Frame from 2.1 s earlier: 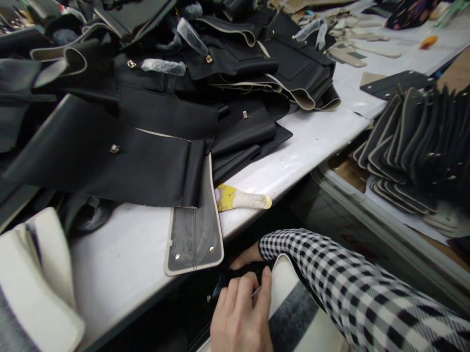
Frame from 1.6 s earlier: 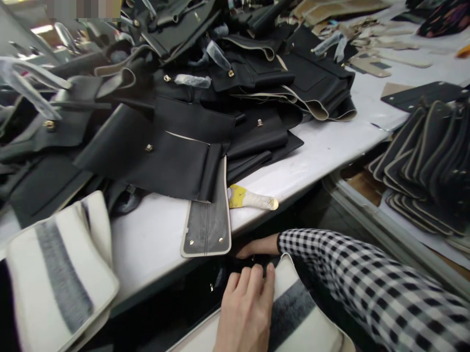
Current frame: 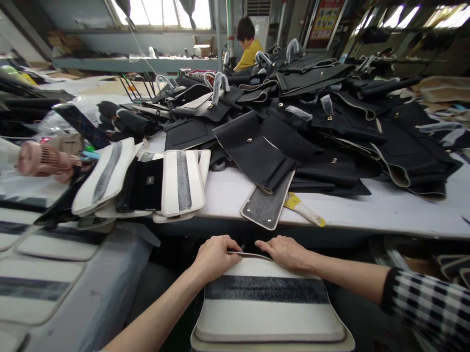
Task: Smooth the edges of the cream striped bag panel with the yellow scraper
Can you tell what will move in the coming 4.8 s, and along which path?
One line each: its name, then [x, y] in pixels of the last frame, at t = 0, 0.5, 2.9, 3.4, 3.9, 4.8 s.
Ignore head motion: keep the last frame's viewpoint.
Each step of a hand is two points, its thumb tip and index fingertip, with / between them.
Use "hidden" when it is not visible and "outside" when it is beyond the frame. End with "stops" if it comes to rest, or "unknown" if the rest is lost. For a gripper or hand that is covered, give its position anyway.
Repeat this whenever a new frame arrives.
black bag with cream striped panel: [268, 298] [264, 305] [238, 297] [232, 292] [249, 301] [267, 283]
left hand: [236, 258]/[242, 255] [232, 262]/[237, 260] [204, 265]/[219, 271] [218, 255]/[222, 264] unknown
right hand: [261, 247]/[256, 248] [254, 255]/[252, 260] [208, 257]/[210, 269] [204, 256]/[201, 264] [209, 259]/[206, 256] [294, 252]/[281, 248]

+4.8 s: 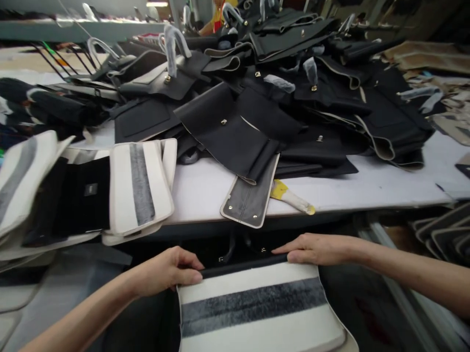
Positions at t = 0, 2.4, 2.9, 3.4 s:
black bag with cream striped panel: [256, 305] [260, 334] stops
left hand: [203, 280]/[201, 281] outside outside outside

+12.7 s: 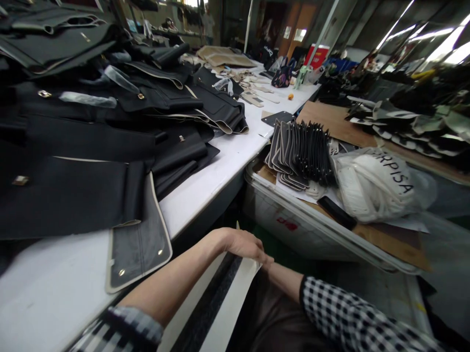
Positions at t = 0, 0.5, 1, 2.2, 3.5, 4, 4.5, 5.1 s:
black bag with cream striped panel: [209, 305] [217, 298] [221, 292] [210, 297] [215, 304] [219, 285] stops
yellow scraper: hidden [286, 270] [281, 268] [254, 281] hidden [211, 235] [212, 233] [230, 221]
left hand: [272, 265]/[262, 259] [254, 271]/[263, 244] [261, 265]/[264, 251] [247, 257]/[252, 242] [218, 240]/[222, 237] [218, 238]/[225, 241] [217, 240]/[220, 247] [218, 243]/[200, 228]

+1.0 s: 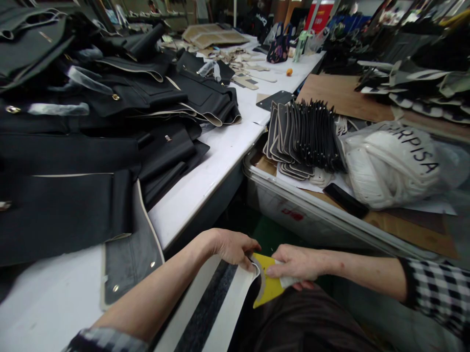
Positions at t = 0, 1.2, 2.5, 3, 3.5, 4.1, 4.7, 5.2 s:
black bag with cream striped panel: [211, 308] [201, 312] [204, 323] [208, 302] [207, 301] [212, 298] [206, 300] [211, 300]
yellow scraper: [278, 277] [249, 292] hidden [206, 240] [205, 238] [222, 227] [219, 231] [222, 234]
left hand: [254, 276]/[260, 256] [239, 268]/[247, 247] [203, 253]/[213, 245] [204, 251]/[216, 249] [205, 251]/[212, 255] [207, 253]/[192, 235] [205, 252]/[207, 258] [205, 249]/[207, 262]
right hand: [266, 273]/[284, 285] [239, 275]/[256, 308] unknown

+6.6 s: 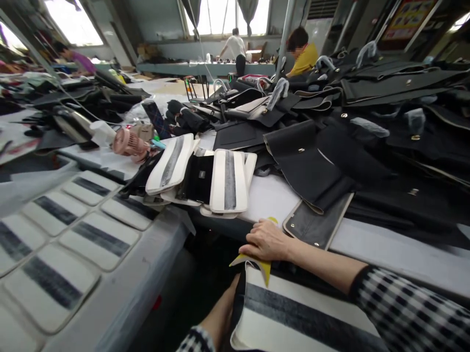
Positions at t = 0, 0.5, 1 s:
black bag with cream striped panel: [297, 313] [294, 309] [292, 305]
right hand: [239, 249]/[256, 247] [229, 250]/[246, 246] [230, 255]/[244, 250]

